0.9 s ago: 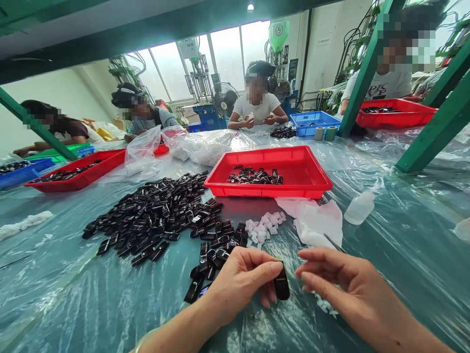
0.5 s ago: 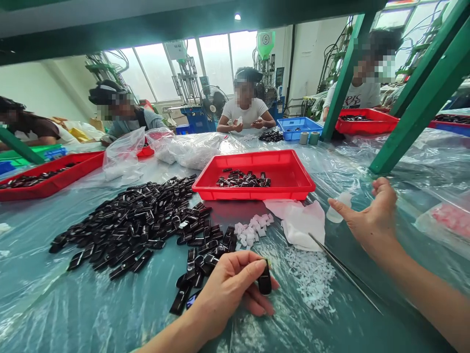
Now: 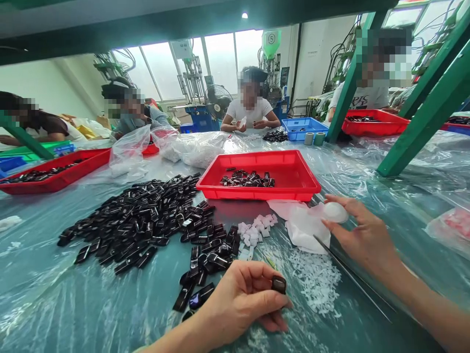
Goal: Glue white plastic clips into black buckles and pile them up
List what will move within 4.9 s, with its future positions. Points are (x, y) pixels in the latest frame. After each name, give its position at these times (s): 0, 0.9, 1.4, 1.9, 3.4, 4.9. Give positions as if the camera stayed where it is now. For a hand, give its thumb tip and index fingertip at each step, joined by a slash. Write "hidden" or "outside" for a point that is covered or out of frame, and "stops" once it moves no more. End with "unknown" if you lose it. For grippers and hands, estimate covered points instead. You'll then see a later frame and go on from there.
black plastic buckle: (278, 286) (290, 305) (289, 306) (289, 308) (290, 309) (293, 313)
translucent glue bottle: (330, 213) (306, 273) (307, 277) stops
left hand: (296, 296)/(285, 290) (304, 324)/(299, 331) (303, 325)/(300, 334) (304, 325)/(299, 338) (304, 328)/(302, 341) (305, 334)/(305, 347)
right hand: (326, 216)/(324, 199) (314, 262)/(289, 257) (316, 262)/(290, 262) (314, 271)/(290, 266) (314, 270)/(291, 268) (314, 263)/(289, 268)

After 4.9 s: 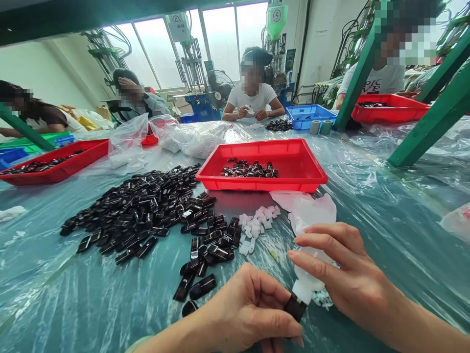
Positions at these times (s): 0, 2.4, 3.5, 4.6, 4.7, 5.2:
black plastic buckle: (295, 308) (286, 294) (286, 298) stops
translucent glue bottle: (311, 275) (365, 198) stops
left hand: (309, 331)/(307, 342) (306, 309)/(297, 305) (301, 311)/(293, 314) (295, 310)/(302, 316) (296, 311)/(303, 318) (299, 308)/(303, 320)
right hand: (319, 257)/(292, 262) (307, 243)/(304, 253) (283, 227)/(279, 224) (295, 294)/(282, 304) (294, 296)/(282, 308) (298, 297)/(287, 308)

